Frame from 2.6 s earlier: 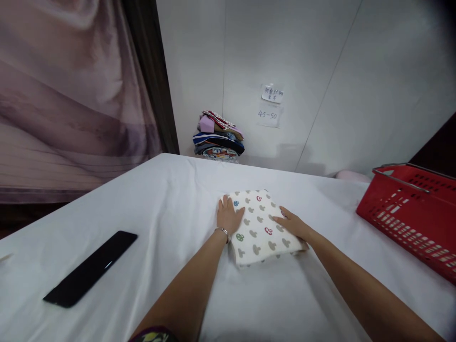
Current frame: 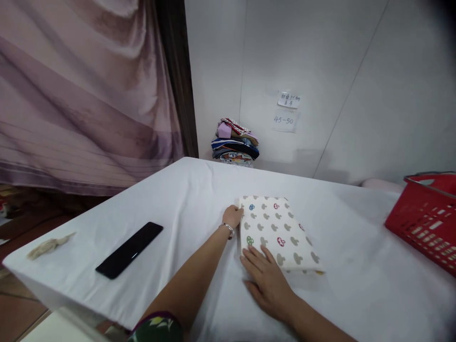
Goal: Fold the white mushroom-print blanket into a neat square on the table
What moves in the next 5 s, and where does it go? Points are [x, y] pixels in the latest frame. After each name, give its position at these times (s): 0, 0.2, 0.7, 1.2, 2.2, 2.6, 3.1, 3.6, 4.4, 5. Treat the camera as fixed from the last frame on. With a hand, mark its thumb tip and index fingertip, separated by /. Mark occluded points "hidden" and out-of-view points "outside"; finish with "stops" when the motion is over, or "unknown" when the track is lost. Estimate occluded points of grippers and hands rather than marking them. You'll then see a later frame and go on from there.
white mushroom-print blanket: [274, 232] [275, 232] [275, 230] [276, 229] [273, 231] [291, 220] [294, 218] [294, 219] [288, 214] [289, 213]
left hand: [242, 210]/[241, 212] [245, 205]/[241, 209] [243, 200]/[239, 196] [257, 208]/[251, 199] [256, 207]/[250, 198] [266, 219]/[259, 207] [270, 206]/[267, 198] [270, 193]/[264, 195] [267, 193]/[258, 197] [269, 206]/[266, 195]
right hand: [252, 281]/[239, 259] [251, 281]/[238, 259] [250, 282]/[239, 259] [249, 284]/[239, 258] [295, 237]/[301, 223] [314, 211]/[315, 197] [279, 249]/[277, 227] stops

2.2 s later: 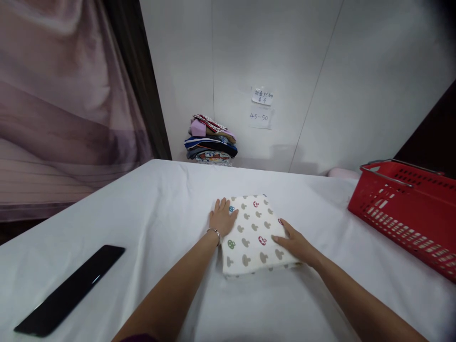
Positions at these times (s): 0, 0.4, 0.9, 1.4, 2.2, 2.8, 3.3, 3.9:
white mushroom-print blanket: [255, 233] [271, 218] [274, 216] [273, 217] [268, 213] stops
left hand: [236, 210]/[229, 201] [246, 221]/[239, 210] [250, 208]/[247, 199] [250, 194]/[244, 195] [247, 193]/[238, 198] [249, 207]/[245, 195] [254, 220]/[256, 210] [256, 235]/[259, 218]
right hand: [276, 236]/[280, 220] [292, 206]/[291, 193] [262, 250]/[258, 228] [262, 251]/[259, 230] [264, 251]/[257, 230] [264, 251]/[257, 230] [263, 252]/[258, 229] [301, 213]/[301, 205]

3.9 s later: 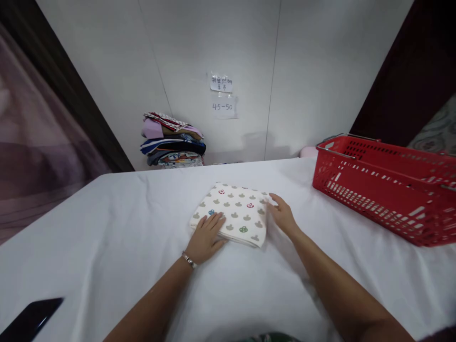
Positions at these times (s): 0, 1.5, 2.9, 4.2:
left hand: [225, 238]/[227, 219] [203, 227]/[200, 223] [209, 229]/[203, 222] [208, 227]/[202, 221]
right hand: [266, 205]/[267, 196] [245, 243]/[240, 222] [209, 205]/[213, 195] [264, 222]/[269, 211]

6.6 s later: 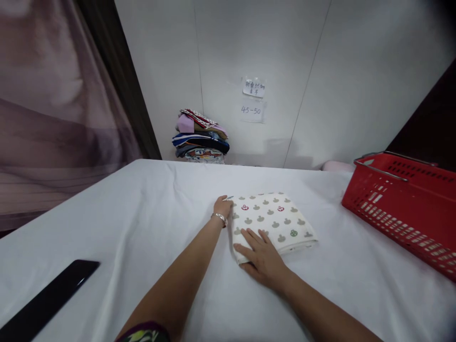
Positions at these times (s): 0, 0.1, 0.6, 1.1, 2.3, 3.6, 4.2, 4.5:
white mushroom-print blanket: [269, 223] [269, 223] [269, 221] [268, 223] [273, 232] [276, 233] [267, 231] [267, 230]
left hand: [232, 200]/[228, 195] [234, 202]/[230, 194] [249, 215]/[249, 207] [253, 223]/[255, 217] [263, 235]/[263, 229] [254, 214]/[248, 206] [242, 234]/[232, 224] [241, 241]/[233, 223]
right hand: [244, 265]/[236, 247] [244, 265]/[235, 247] [242, 265]/[235, 245] [245, 267]/[236, 250] [300, 224]/[300, 210] [289, 208]/[295, 203] [270, 203]/[274, 195] [277, 204]/[278, 194]

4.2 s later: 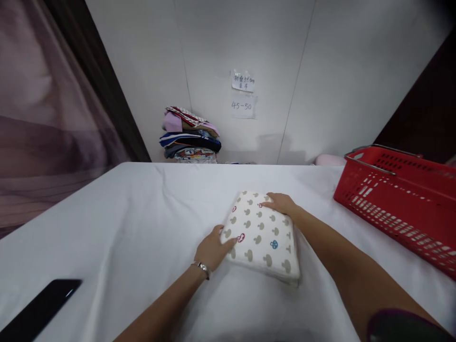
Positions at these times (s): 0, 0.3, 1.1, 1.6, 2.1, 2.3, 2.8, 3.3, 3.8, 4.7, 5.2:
left hand: [235, 239]/[225, 228] [234, 247]/[226, 227] [222, 251]/[226, 235] [218, 250]/[224, 238] [232, 265]/[245, 244] [248, 260]/[252, 241] [257, 260]/[260, 243] [257, 261]/[259, 242] [257, 261]/[259, 244] [259, 265]/[260, 246] [259, 267]/[261, 246]
right hand: [263, 203]/[267, 195] [270, 204]/[271, 193] [289, 279]/[275, 261] [290, 282]/[276, 266] [294, 263]/[286, 245] [302, 228]/[296, 222] [293, 214]/[289, 214] [291, 210]/[287, 210] [287, 205]/[290, 209] [272, 216]/[277, 206] [271, 218]/[274, 208]

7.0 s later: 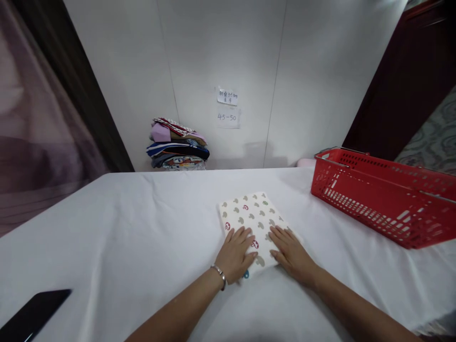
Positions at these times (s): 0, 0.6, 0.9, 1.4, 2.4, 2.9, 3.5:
white mushroom-print blanket: [254, 230] [257, 231] [256, 235] [259, 234] [255, 226] [238, 218] [237, 217]
left hand: [256, 254]/[258, 238] [233, 204]/[227, 199] [226, 213]/[223, 210] [231, 217]/[226, 215] [229, 206]/[225, 209] [214, 210]/[206, 211] [214, 210]/[206, 211]
right hand: [273, 251]/[267, 233] [287, 236]/[289, 224] [287, 224]/[284, 212] [271, 216]/[267, 204] [274, 208]/[280, 195] [255, 204]/[254, 193] [245, 201]/[248, 193]

